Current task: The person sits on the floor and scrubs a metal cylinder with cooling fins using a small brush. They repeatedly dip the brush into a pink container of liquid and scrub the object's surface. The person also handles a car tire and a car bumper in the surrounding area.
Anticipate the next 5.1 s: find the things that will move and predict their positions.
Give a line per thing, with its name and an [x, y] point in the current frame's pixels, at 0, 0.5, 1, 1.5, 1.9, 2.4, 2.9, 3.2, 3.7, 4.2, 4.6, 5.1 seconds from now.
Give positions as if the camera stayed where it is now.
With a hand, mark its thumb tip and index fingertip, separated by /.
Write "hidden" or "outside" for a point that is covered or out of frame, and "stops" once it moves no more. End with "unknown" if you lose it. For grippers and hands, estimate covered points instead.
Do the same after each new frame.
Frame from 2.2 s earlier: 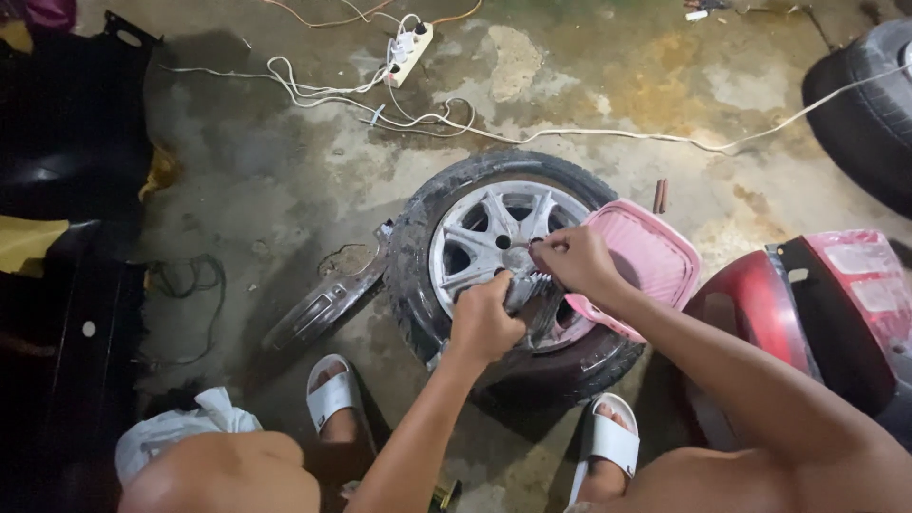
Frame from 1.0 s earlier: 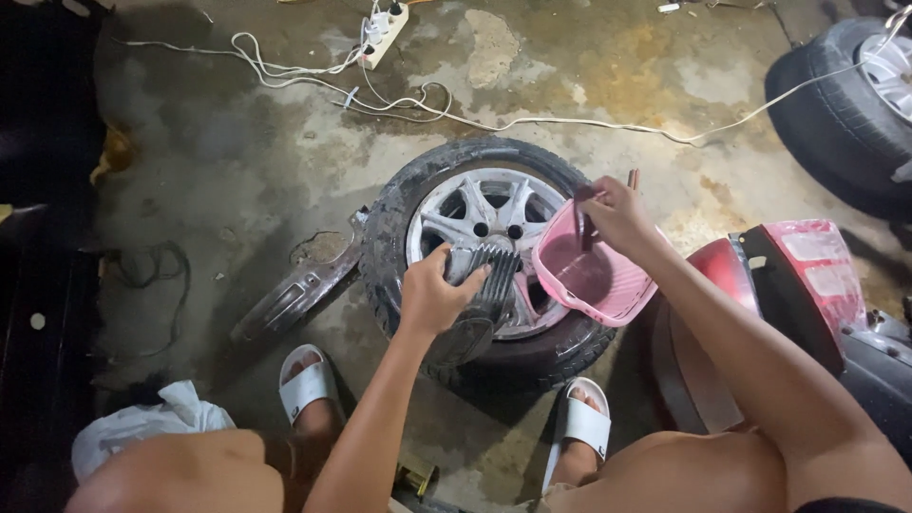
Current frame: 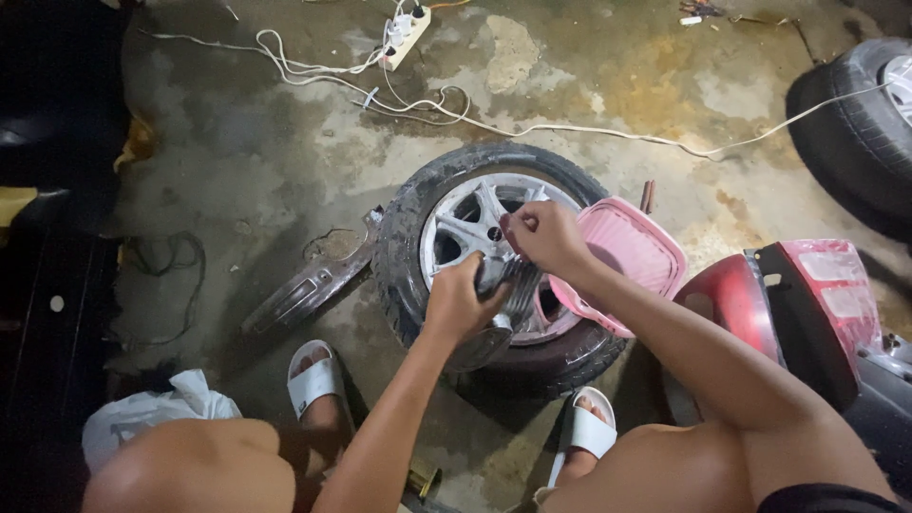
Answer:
small dark red scrubbing brush: [510, 228] [533, 234] [526, 255] [522, 258] [525, 251] [588, 226] [589, 264] [586, 273] [590, 256] [629, 217] [541, 258] [534, 269]
left hand: [510, 290]/[490, 274] [507, 287]/[484, 279] [507, 277]/[487, 273] [508, 279]/[487, 275] [523, 292]/[500, 283] [509, 286]/[480, 266] [489, 281]/[464, 280] [494, 278]/[465, 268] [494, 270]/[462, 257] [495, 271]/[466, 254] [510, 266]/[489, 274] [508, 263]/[489, 269]
right hand: [512, 221]/[510, 226] [534, 215]/[531, 224] [523, 232]/[520, 239] [514, 243]/[515, 251] [520, 237]/[521, 241] [587, 205]/[592, 205] [586, 261]/[590, 256] [586, 281]/[600, 277] [588, 278]/[591, 264] [621, 228]/[624, 208] [530, 252]/[533, 245] [528, 255]/[524, 251]

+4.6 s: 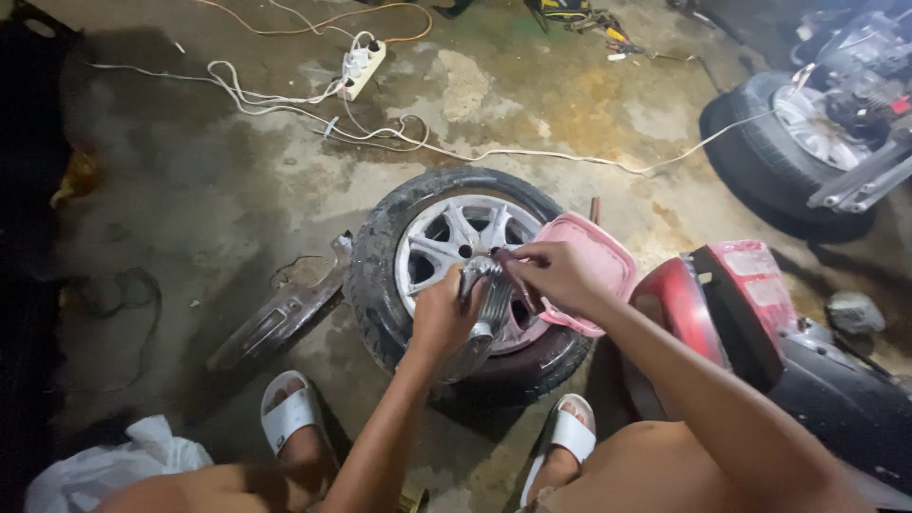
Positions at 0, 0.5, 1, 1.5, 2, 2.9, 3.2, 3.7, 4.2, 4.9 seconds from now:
finned metal cylinder part: [479, 313] [478, 315] [496, 318] [466, 313] [483, 315] [498, 313] [492, 315] [484, 317] [502, 321] [470, 314]
small dark red scrubbing brush: [513, 271] [508, 281] [493, 264] [509, 265] [493, 268] [500, 263] [499, 263] [499, 271] [491, 260] [556, 252]
left hand: [488, 279]/[468, 288] [485, 276]/[467, 283] [498, 290]/[484, 302] [469, 275]/[455, 285] [490, 289]/[474, 294] [494, 286]/[483, 289] [488, 287]/[475, 289] [485, 280]/[468, 280] [501, 299]/[483, 301] [467, 278]/[449, 282]
right hand: [503, 266]/[504, 259] [502, 269]/[498, 265] [492, 263]/[492, 264] [501, 251]/[494, 252] [487, 256]/[487, 264] [494, 247]/[489, 259] [492, 251]/[487, 258] [492, 259]/[487, 264] [488, 247]/[485, 254] [546, 251]/[556, 253]

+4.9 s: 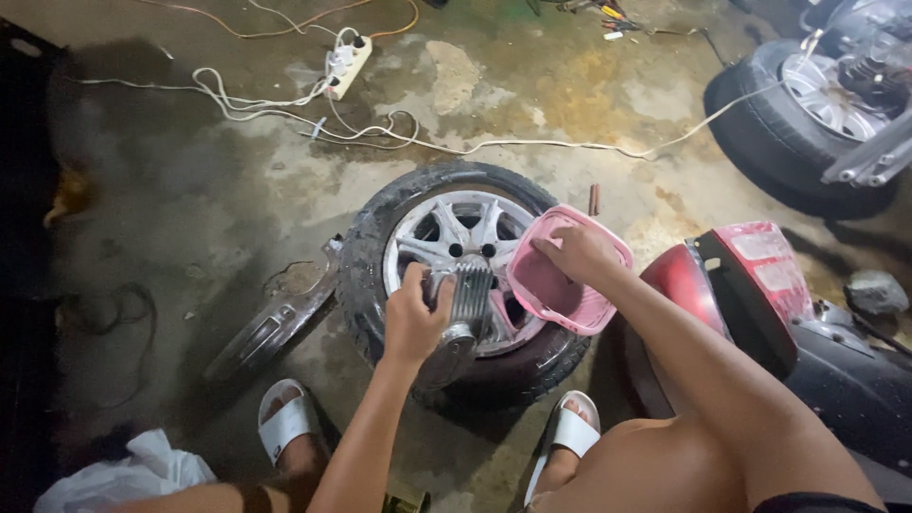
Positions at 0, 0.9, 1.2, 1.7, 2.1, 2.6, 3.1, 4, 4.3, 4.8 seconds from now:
finned metal cylinder part: [456, 316] [456, 311] [450, 310] [462, 311] [467, 312] [467, 313] [491, 310] [462, 313] [460, 312] [475, 310]
small dark red scrubbing brush: [549, 245] [548, 264] [548, 243] [482, 274] [482, 260] [478, 265] [478, 256] [548, 262] [546, 226] [485, 265]
left hand: [451, 279]/[434, 284] [446, 270]/[435, 284] [438, 272]/[432, 283] [451, 274]/[447, 280] [461, 278]/[453, 282] [463, 278]/[456, 288] [483, 289]/[471, 296] [453, 276]/[443, 281] [454, 273]/[445, 279] [472, 291]/[467, 278]
right hand: [537, 245]/[550, 246] [547, 284]/[555, 269] [542, 250]/[552, 245] [482, 265]/[481, 266] [480, 246]/[480, 253] [474, 252]/[478, 260] [477, 248]/[482, 255] [551, 277]/[559, 274] [535, 214]/[542, 207] [478, 267]/[475, 261]

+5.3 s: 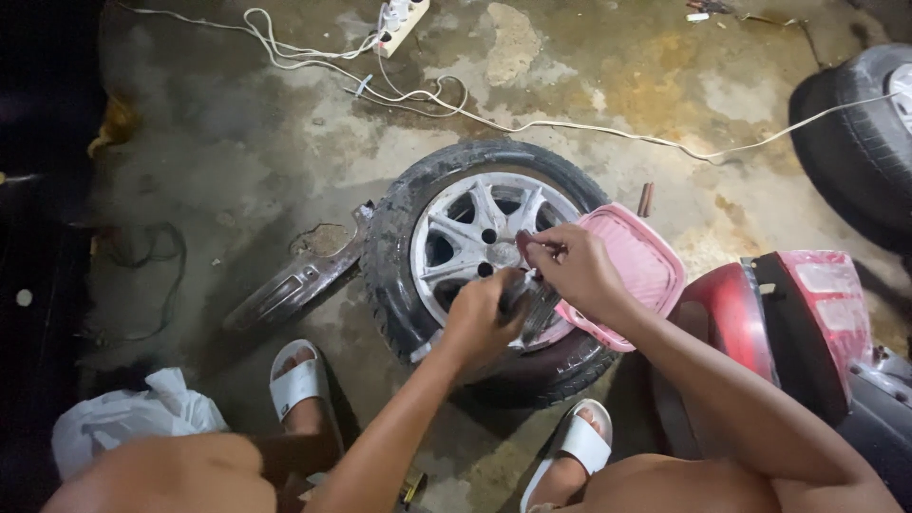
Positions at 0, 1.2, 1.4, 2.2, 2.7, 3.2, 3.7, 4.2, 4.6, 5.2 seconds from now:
finned metal cylinder part: [522, 313] [491, 310] [499, 311] [505, 305] [461, 320] [460, 322] [488, 324] [486, 316] stops
small dark red scrubbing brush: [526, 248] [592, 289] [589, 264] [532, 239] [598, 247] [599, 272] [591, 272] [619, 251] [618, 245] [588, 267]
left hand: [531, 301]/[523, 284] [492, 279]/[482, 268] [500, 280]/[493, 266] [506, 302]/[504, 263] [447, 282]/[451, 284] [447, 281]/[448, 287] [478, 282]/[472, 295] stops
right hand: [530, 249]/[528, 237] [584, 304]/[595, 288] [576, 278]/[587, 264] [542, 238]/[541, 225] [591, 232]/[591, 228] [597, 287]/[600, 272] [589, 285]/[592, 275] [613, 242]/[612, 240] [621, 238]/[618, 239] [593, 290]/[595, 263]

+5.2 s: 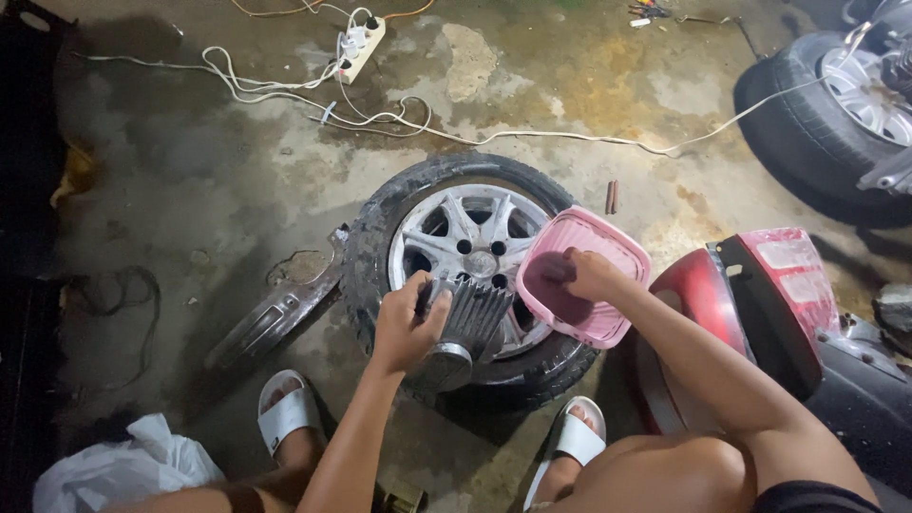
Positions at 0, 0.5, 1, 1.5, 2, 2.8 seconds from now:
finned metal cylinder part: [459, 331] [453, 327] [456, 318] [492, 321] [494, 324] [459, 332]
small dark red scrubbing brush: [560, 271] [559, 275] [550, 244] [518, 280] [518, 279] hidden
left hand: [446, 292]/[439, 308] [438, 289]/[432, 302] [449, 285]/[448, 283] [495, 301]/[491, 298] [502, 309]/[495, 290] [455, 289]/[461, 292]
right hand: [567, 292]/[567, 266] [565, 295]/[565, 284] [561, 247]/[547, 229] [520, 279]/[510, 265] [527, 278]/[515, 274] [541, 284]/[527, 271]

